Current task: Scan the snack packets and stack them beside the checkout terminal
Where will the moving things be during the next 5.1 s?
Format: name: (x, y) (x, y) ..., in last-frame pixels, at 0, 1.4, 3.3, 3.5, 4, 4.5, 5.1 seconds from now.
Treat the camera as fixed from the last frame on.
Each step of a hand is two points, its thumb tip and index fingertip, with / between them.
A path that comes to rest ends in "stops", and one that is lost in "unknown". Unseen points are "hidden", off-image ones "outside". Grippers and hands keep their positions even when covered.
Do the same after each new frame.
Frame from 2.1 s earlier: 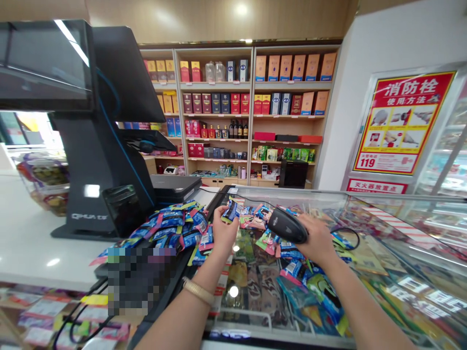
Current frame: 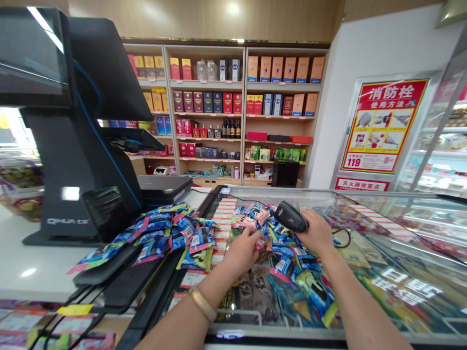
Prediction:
black handheld barcode scanner: (291, 218) (278, 225) (277, 230) (274, 234) (272, 234) (286, 221) (296, 216)
blue and pink snack packet: (260, 242) (226, 215) hidden hidden hidden hidden hidden
blue and pink snack packet: hidden hidden (223, 229) (226, 232) (230, 233) (217, 231) (202, 229)
left hand: (256, 250)/(264, 240) (227, 219)/(229, 213) (230, 219)/(235, 212) (234, 221)/(239, 213) (235, 219)/(239, 218) (201, 211)/(206, 210) (273, 255)/(278, 238)
right hand: (297, 226)/(295, 221) (284, 232)/(280, 226) (282, 236)/(277, 232) (276, 240)/(276, 237) (275, 241)/(276, 239) (291, 229)/(287, 223) (301, 224)/(300, 217)

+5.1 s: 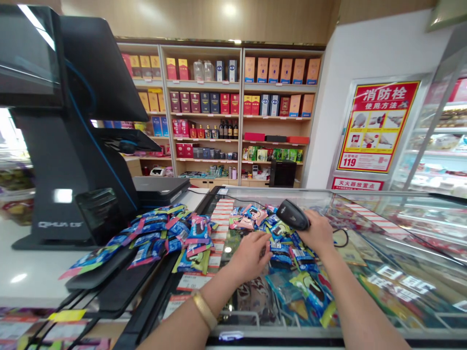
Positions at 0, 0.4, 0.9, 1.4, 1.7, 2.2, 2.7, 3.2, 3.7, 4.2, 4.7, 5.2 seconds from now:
black handheld barcode scanner: (293, 216) (290, 217) (289, 219) (289, 218) (288, 217) (274, 228) (273, 228) (281, 222) (289, 216) stops
blue and pink snack packet: (280, 252) (280, 252) (282, 254) (265, 242) (247, 225) (232, 219) (230, 220) (216, 223) (200, 226) stops
blue and green snack packet: (313, 294) (313, 294) (313, 294) (313, 294) (313, 294) (313, 294) (313, 294) (313, 294) (313, 294) (313, 294) (310, 299) (290, 266)
left hand: (271, 255)/(276, 238) (274, 262)/(275, 257) (275, 267)/(277, 245) (266, 255)/(260, 240) (253, 233)/(245, 223) (237, 224)/(231, 221) (236, 221)/(232, 218) (199, 218)/(198, 208) (246, 231)/(250, 212) (294, 302)/(316, 280) (300, 313)/(308, 288) (282, 259)/(286, 263)
right hand: (298, 224)/(297, 217) (296, 225)/(293, 219) (294, 227)/(291, 221) (294, 226)/(291, 221) (294, 226)/(291, 221) (279, 236)/(275, 230) (280, 237)/(274, 230) (287, 229)/(284, 225) (293, 223)/(291, 216) (295, 221)/(294, 214) stops

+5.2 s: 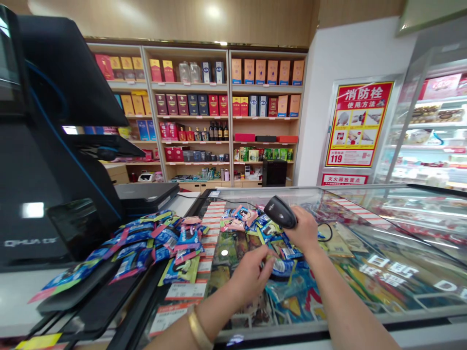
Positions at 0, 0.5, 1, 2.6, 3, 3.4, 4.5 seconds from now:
black handheld barcode scanner: (281, 213) (272, 218) (262, 228) (279, 214) (276, 214) (273, 215) (272, 220)
blue and green snack packet: (281, 265) (227, 221) (228, 221) (184, 221) stops
blue and pink snack packet: hidden hidden hidden (239, 220) (245, 217) (247, 227) (230, 215)
left hand: (272, 259)/(276, 263) (228, 223)/(224, 226) (230, 230)/(224, 227) unknown
right hand: (285, 221)/(283, 212) (278, 226)/(276, 221) (270, 236)/(265, 230) (284, 221)/(282, 217) (283, 221)/(281, 217) (281, 223)/(279, 217) (278, 226)/(276, 220)

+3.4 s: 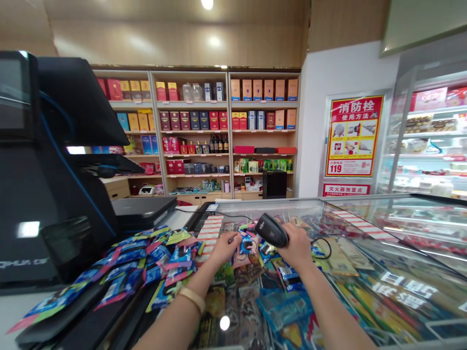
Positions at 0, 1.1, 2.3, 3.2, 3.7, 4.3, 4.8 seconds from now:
black handheld barcode scanner: (271, 230) (270, 236) (265, 242) (276, 232) (276, 232) (269, 238) (260, 247)
blue and pink snack packet: (244, 244) (225, 232) (207, 222) hidden hidden hidden hidden
blue and pink snack packet: hidden hidden hidden (241, 249) (239, 247) (211, 239) (215, 238)
left hand: (241, 237)/(242, 237) (224, 230)/(228, 231) (213, 226)/(211, 215) (247, 266)/(250, 240) (245, 262)/(249, 239) (234, 238)/(230, 230) (233, 239)/(231, 229)
right hand: (280, 239)/(277, 233) (276, 243)/(274, 236) (273, 250)/(266, 242) (282, 241)/(279, 234) (282, 240)/(280, 234) (273, 246)/(270, 239) (267, 254)/(263, 249)

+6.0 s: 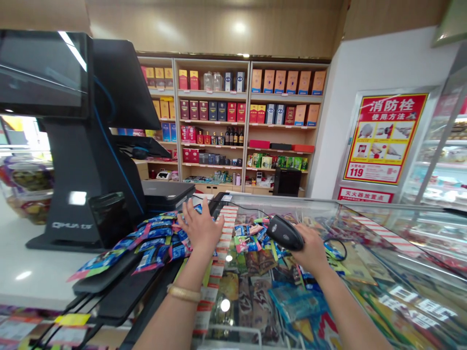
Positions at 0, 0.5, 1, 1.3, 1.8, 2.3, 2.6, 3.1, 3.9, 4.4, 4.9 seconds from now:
black handheld barcode scanner: (286, 233) (285, 233) (284, 233) (283, 233) (275, 242) (275, 242) (278, 238) (284, 234) (287, 230) (286, 232) (283, 234)
blue and pink snack packet: (196, 261) (158, 303) stops
blue and pink snack packet: hidden (254, 237) (253, 234) (243, 227) (240, 226) (240, 225) (217, 203) hidden hidden hidden hidden
blue and pink snack packet: hidden hidden hidden hidden hidden hidden (242, 232) (242, 232) (241, 232) (240, 227) (236, 222)
left hand: (219, 216)/(205, 200) (251, 256)/(256, 238) (254, 240)/(257, 231) (239, 222)/(245, 225) (235, 221)/(237, 222) (236, 220)/(239, 217) (217, 210)/(217, 199) (221, 216)/(218, 200) (242, 238)/(245, 239) (241, 232)/(235, 231) (237, 228)/(230, 227)
right hand: (291, 242)/(286, 232) (291, 242)/(285, 233) (291, 242)/(285, 233) (290, 242)/(285, 233) (284, 249)/(277, 242) (283, 248)/(278, 243) (286, 246)/(281, 239) (292, 241)/(287, 234) (294, 239)/(292, 234) (292, 240)/(288, 233) (290, 243)/(285, 235)

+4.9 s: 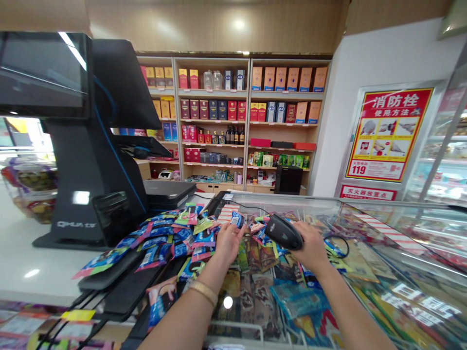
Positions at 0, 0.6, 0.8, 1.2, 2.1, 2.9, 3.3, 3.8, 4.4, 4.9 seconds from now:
black handheld barcode scanner: (284, 232) (277, 238) (277, 237) (279, 236) (290, 228) (287, 231) (277, 239) (279, 236) (294, 225) (292, 225)
blue and pink snack packet: (237, 221) (243, 218) (242, 218) (251, 223) hidden hidden hidden hidden hidden hidden
blue and pink snack packet: hidden hidden hidden hidden (256, 228) (239, 217) (239, 227) (238, 224) (231, 231) (226, 237)
left hand: (238, 226)/(232, 225) (248, 226)/(243, 213) (247, 225)/(242, 213) (245, 225)/(247, 219) (249, 248)/(258, 237) (243, 221)/(238, 209) (235, 219)/(239, 212) (234, 221)/(241, 212) (248, 238)/(251, 229) (269, 253)/(271, 240)
right hand: (291, 241)/(286, 233) (285, 245)/(279, 240) (284, 245)/(280, 240) (287, 244)/(282, 237) (296, 236)/(292, 230) (293, 239)/(289, 233) (286, 246)/(281, 241) (288, 244)/(283, 238) (300, 235)/(298, 229) (298, 234)/(295, 228)

